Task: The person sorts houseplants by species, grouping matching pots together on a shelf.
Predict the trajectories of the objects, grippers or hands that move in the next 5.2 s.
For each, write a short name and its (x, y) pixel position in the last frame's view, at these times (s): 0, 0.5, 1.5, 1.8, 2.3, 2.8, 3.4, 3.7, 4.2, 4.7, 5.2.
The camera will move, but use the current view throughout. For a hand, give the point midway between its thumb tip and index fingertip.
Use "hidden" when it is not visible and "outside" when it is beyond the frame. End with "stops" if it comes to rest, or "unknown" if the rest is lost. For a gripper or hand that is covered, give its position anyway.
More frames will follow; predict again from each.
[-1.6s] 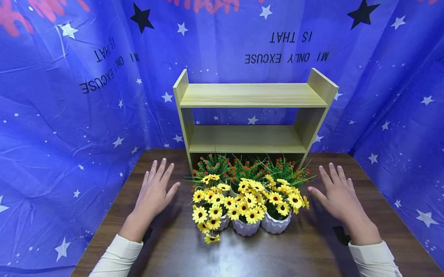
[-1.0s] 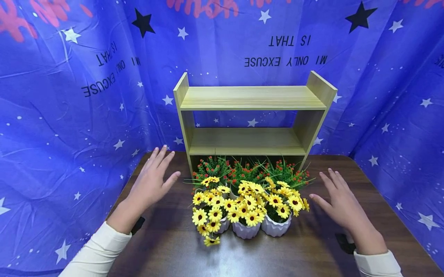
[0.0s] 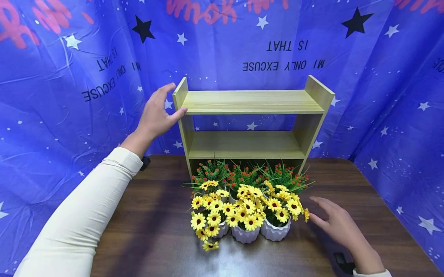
yellow daisies in white ribbed pot: (278, 216) (278, 216) (278, 216) (278, 215) (278, 215) (280, 210) (288, 197) (296, 183) (307, 151) (314, 113) (307, 97)
right hand: (311, 208) (309, 215) (292, 221) (283, 225) (279, 220) (281, 215) (291, 202) (299, 190) (311, 159) (317, 122) (310, 104)

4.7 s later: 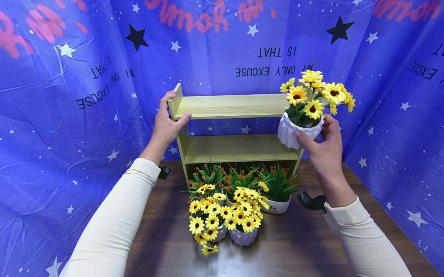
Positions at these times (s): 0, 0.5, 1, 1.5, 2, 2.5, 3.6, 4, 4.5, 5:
yellow daisies in white ribbed pot: (305, 115) (298, 99) (294, 89) (288, 82) (285, 80) stops
right hand: (307, 123) (301, 106) (298, 95) (292, 88) (289, 86) (289, 85) (295, 136) (287, 169) (281, 198) (267, 215)

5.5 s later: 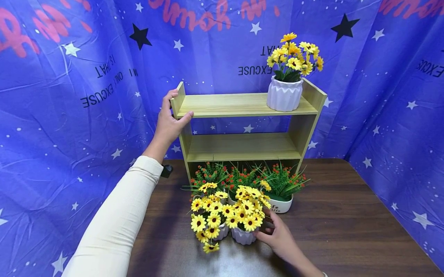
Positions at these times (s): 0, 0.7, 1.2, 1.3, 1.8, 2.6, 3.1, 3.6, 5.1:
yellow daisies in white ribbed pot: (246, 218) (246, 217) (246, 217) (246, 217) (247, 218) (255, 202) (266, 180) (270, 154) (252, 85)
right hand: (257, 222) (252, 227) (248, 226) (247, 226) (246, 225) (255, 211) (268, 189) (272, 164) (255, 94)

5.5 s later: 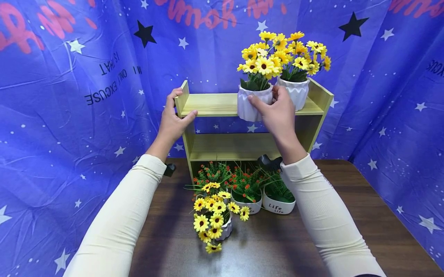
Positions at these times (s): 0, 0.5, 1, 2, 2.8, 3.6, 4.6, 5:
right hand: (258, 91) (257, 87) (258, 85) (269, 166) (260, 205) (231, 222) (226, 222) (224, 220)

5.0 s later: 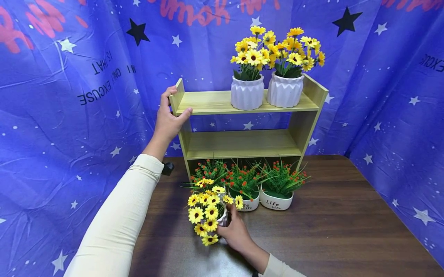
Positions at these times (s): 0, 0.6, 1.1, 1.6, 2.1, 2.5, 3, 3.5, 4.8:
yellow daisies in white ribbed pot: (212, 213) (213, 216) (213, 208) (221, 186) (225, 165) (231, 132) (219, 103) (200, 94) (202, 78)
right hand: (222, 218) (218, 219) (221, 214) (230, 193) (234, 173) (238, 139) (228, 108) (209, 102) (214, 89)

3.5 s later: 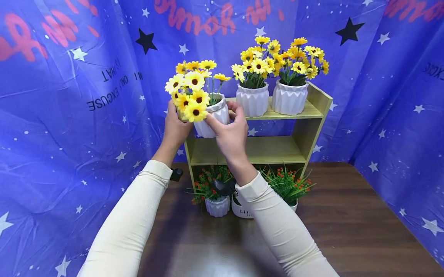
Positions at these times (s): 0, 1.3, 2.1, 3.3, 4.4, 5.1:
yellow daisies in white ribbed pot: (206, 101) (208, 85) stops
red-flowered grass in white oval pot: (286, 192) (286, 192) (286, 192) (286, 192) (285, 193) (297, 182)
right hand: (215, 108) (220, 96) (309, 137) (307, 195) (289, 201) (302, 188)

